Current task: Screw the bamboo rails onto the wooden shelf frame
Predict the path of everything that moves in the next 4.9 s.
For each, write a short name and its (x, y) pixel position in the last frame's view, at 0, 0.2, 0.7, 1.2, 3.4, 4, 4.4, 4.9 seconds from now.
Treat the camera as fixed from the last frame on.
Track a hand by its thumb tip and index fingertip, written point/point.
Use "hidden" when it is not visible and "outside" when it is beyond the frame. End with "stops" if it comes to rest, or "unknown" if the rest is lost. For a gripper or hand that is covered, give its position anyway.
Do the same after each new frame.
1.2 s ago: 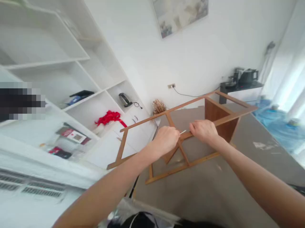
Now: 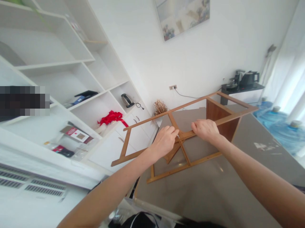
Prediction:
wooden shelf frame with bamboo rails: (186, 136) (188, 135) (187, 137) (184, 133) (169, 135) (169, 135) (170, 131) (173, 127)
small silver hex key: (178, 135) (176, 128) (180, 130) (183, 137) (173, 134) (178, 144) (182, 152) hidden
left hand: (174, 136)/(179, 134) (178, 134)/(182, 131) (180, 135)/(181, 136) (177, 138)/(182, 136) (150, 125)/(153, 122) (158, 130)/(161, 130) (168, 138)/(171, 134) (170, 131)/(173, 126)
right hand: (195, 123)/(197, 129) (195, 123)/(197, 129) (194, 124)/(198, 129) (192, 124)/(194, 128) (171, 130)/(178, 134) unknown

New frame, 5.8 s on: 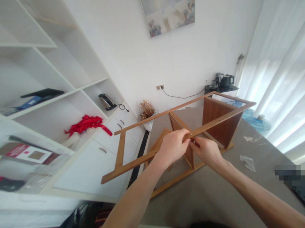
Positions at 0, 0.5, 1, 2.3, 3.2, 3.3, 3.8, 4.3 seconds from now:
wooden shelf frame with bamboo rails: (187, 133) (184, 138) (182, 138) (179, 140) stops
small silver hex key: hidden hidden (205, 169) (187, 144) hidden hidden hidden (189, 153)
left hand: (189, 139)/(191, 134) (186, 150)/(187, 143) (193, 160)/(196, 159) (181, 153)/(182, 147) (181, 150)/(180, 149) (181, 150)/(180, 150) stops
right hand: (191, 142)/(195, 148) (208, 156)/(200, 152) (198, 156)/(198, 154) (189, 143)/(196, 145) (190, 143)/(194, 146) (189, 143)/(195, 145) (192, 144)/(198, 145) (191, 144)/(189, 149)

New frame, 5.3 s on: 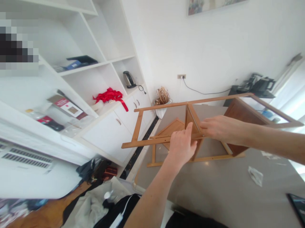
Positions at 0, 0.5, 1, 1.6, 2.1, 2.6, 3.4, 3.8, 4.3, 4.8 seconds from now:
small silver hex key: (209, 143) (213, 143) (210, 142) (196, 127) (202, 135) (207, 144) (199, 126) (198, 125) (207, 144) (210, 136)
left hand: (195, 141)/(192, 125) (197, 141)/(192, 140) (195, 140)/(191, 140) (199, 141)/(190, 122) (198, 140)/(191, 124) (197, 140)/(191, 125) (196, 140)/(190, 120) (195, 139)/(191, 121) (195, 140)/(191, 121) (195, 141)/(193, 129)
right hand: (208, 134)/(208, 138) (205, 137)/(211, 141) (212, 135)/(210, 139) (204, 132)/(209, 135) (207, 132)/(210, 136) (201, 136)/(201, 137) (204, 131)/(210, 137) (208, 133)/(208, 135) (203, 132)/(215, 141) (213, 131)/(219, 139)

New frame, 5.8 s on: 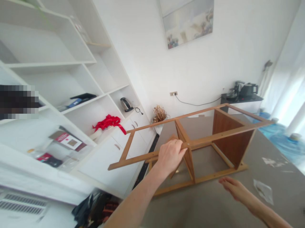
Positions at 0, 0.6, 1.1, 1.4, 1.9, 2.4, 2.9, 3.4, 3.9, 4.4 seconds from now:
wooden shelf frame with bamboo rails: (188, 144) (194, 158) (193, 153) (190, 150) (189, 149) (190, 148) (192, 150) (203, 154) (197, 154) (195, 150)
left hand: (184, 147)/(181, 147) (176, 128)/(173, 123) (180, 136)/(178, 131) (196, 190)/(191, 184) (188, 174)/(184, 175) (187, 156)/(182, 158) (181, 137)/(175, 141) (183, 130)/(175, 136) (175, 129)/(171, 132) (208, 170)/(204, 158)
right hand: (221, 182)/(220, 184) (227, 184)/(223, 186) (222, 174)/(219, 178) (218, 166)/(216, 171) (212, 152)/(212, 158) (218, 168)/(219, 174) (222, 166)/(218, 170) (233, 173)/(227, 178) (217, 154)/(220, 165) (209, 163)/(205, 159)

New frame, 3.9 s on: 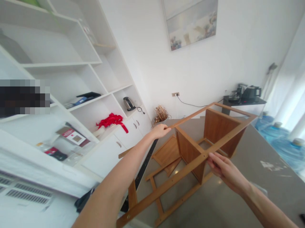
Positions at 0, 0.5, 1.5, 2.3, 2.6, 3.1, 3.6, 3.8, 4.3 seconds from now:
wooden shelf frame with bamboo rails: (192, 154) (189, 150) (195, 147) (194, 145) (190, 146) (183, 146) (176, 143) (174, 142) (170, 142)
small clear plastic bag of screws: (261, 190) (261, 190) (261, 190) (256, 188) (255, 189) hidden hidden hidden (251, 192)
small metal screw: hidden hidden hidden hidden hidden (222, 164) (179, 151) (177, 152) hidden
left hand: (173, 129)/(169, 133) (200, 170)/(198, 158) (204, 156)/(196, 157) (203, 156)/(196, 157) (197, 158)/(190, 158) (192, 160)/(186, 160) (182, 157)/(179, 157) (180, 156)/(177, 157) (176, 157)/(173, 157)
right hand: (210, 154)/(213, 165) (203, 164)/(200, 160) (231, 186)/(230, 183) (256, 190)/(260, 198) (255, 189)/(257, 196) (222, 171)/(222, 167) (181, 153)/(181, 157) (178, 152)/(179, 157) (177, 154)/(177, 157)

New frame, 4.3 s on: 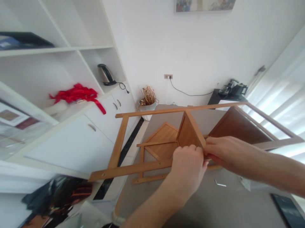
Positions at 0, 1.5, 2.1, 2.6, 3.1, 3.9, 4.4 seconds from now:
wooden shelf frame with bamboo rails: (193, 137) (203, 145) (200, 144) (202, 143) (202, 143) (206, 147) (215, 142)
left hand: (207, 161)/(201, 160) (209, 156)/(212, 151) (208, 157)/(212, 151) (209, 157)/(213, 151) (209, 159)/(213, 152) (206, 162)/(212, 150) (206, 157)/(213, 147)
right hand: (211, 157)/(212, 163) (208, 158)/(209, 167) (204, 159)/(205, 166) (204, 157)/(203, 162) (205, 158)/(204, 163) (208, 169)/(205, 169) (259, 187)/(253, 183)

